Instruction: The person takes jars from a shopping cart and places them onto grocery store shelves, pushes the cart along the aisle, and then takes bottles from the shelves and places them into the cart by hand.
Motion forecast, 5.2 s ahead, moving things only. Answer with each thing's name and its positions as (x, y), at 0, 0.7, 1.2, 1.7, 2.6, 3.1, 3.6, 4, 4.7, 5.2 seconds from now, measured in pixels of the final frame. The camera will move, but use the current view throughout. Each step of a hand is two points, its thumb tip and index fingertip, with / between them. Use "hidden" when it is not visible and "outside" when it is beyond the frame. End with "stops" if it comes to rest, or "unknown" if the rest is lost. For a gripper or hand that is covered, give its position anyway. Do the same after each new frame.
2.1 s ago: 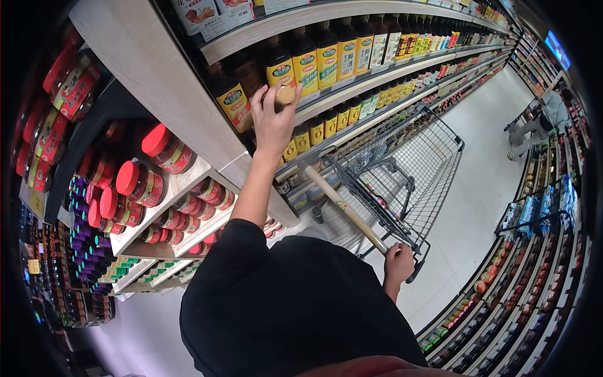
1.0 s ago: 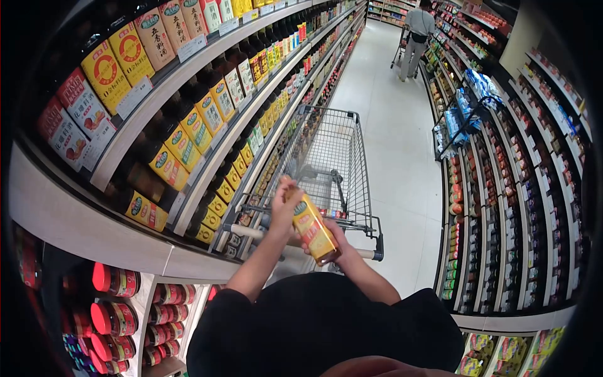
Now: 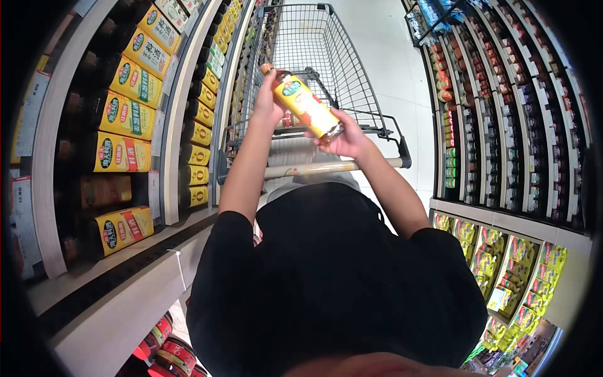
yellow-labeled cooking wine bottle: (304, 105) (310, 111) (309, 116) (304, 117) stops
left hand: (274, 71)/(286, 72) (280, 77)/(292, 72) (281, 81)/(295, 77) (285, 83)/(295, 75) (279, 81)/(297, 78) stops
right hand: (333, 107)/(307, 119) (338, 115)/(314, 126) (339, 121)/(314, 132) (326, 136)/(307, 132) (317, 143)/(305, 136) (316, 145)/(305, 134) (315, 145)/(305, 134) (316, 144)/(305, 133) (316, 144)/(305, 133) (317, 136)/(304, 137)

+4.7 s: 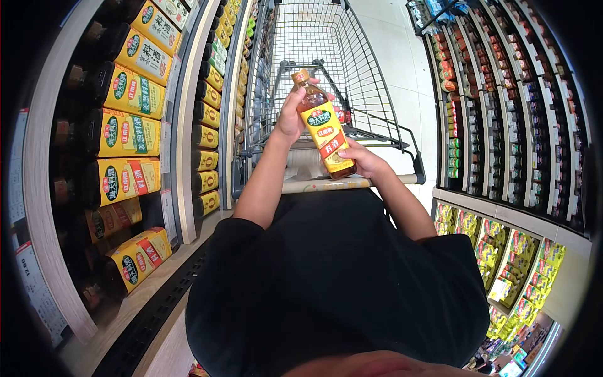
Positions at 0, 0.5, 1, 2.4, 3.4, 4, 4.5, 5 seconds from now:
right hand: (338, 153)/(324, 138) (340, 145)/(324, 143) (346, 133)/(323, 143) (341, 138)/(325, 145) (345, 134)/(324, 146) (341, 147)/(317, 149) (334, 153)/(320, 146) (338, 159)/(324, 147)

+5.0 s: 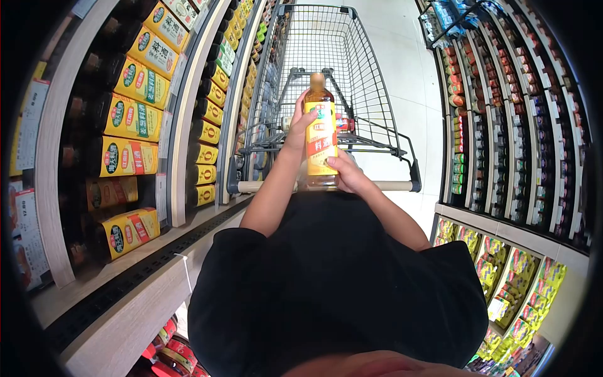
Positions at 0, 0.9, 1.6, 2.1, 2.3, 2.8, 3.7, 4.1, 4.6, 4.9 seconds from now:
yellow-labeled cooking wine bottle: (320, 134) (311, 125) (335, 118) (302, 133) (306, 126) (316, 91) (342, 100) stops
left hand: (316, 111)/(312, 90) (296, 107)/(286, 73) (335, 113)/(332, 87) (274, 105)/(304, 98) (300, 102)/(312, 96) (344, 78)/(338, 77) (352, 90)/(341, 85) (290, 53)/(285, 44) (128, 151)/(106, 179) (126, 154)/(109, 175)
right hand: (325, 157)/(314, 146) (337, 143)/(298, 155) (335, 156)/(338, 129) (328, 168)/(340, 137) (337, 147)/(342, 125) (418, 127)/(408, 120) (437, 202)/(434, 202) (399, 43)/(395, 42) (81, 168)/(75, 151) (85, 183)/(84, 154)

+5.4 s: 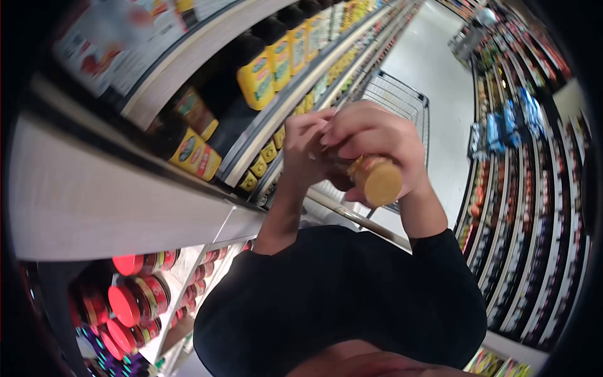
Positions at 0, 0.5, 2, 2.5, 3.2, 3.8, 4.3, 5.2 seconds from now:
yellow-labeled cooking wine bottle: (347, 168) (393, 182) (409, 194) (413, 149) (401, 133) (415, 144) (418, 153) (423, 166)
left hand: (349, 147)/(329, 117) (393, 165)/(418, 180) (430, 187)/(429, 199) (422, 175)/(425, 139) (435, 135)/(431, 114) (449, 143)/(450, 123) (455, 162)/(461, 139) (454, 141)/(464, 129)
right hand: (343, 183)/(339, 150) (422, 144)/(420, 147) (433, 171)/(428, 162) (436, 168)/(423, 153) (437, 183)/(409, 162) (442, 184)/(412, 166) (439, 195)/(406, 168) (446, 196)/(409, 175)

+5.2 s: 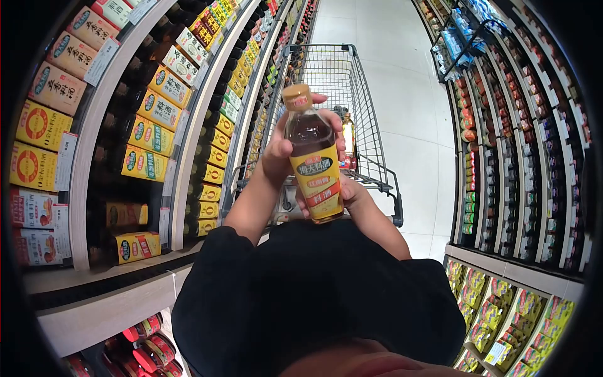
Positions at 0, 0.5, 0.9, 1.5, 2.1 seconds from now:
yellow-labeled cooking wine bottle: (315, 162) (339, 169) (343, 128) (342, 139) (339, 115)
left hand: (283, 143)/(326, 95) (308, 138)/(320, 138) (354, 177)/(335, 141) (322, 144)/(350, 151) (346, 123)/(343, 121)
right hand: (348, 192)/(297, 184) (364, 156)/(316, 155) (343, 134)/(346, 118) (351, 103)/(348, 100) (442, 196)/(439, 190)

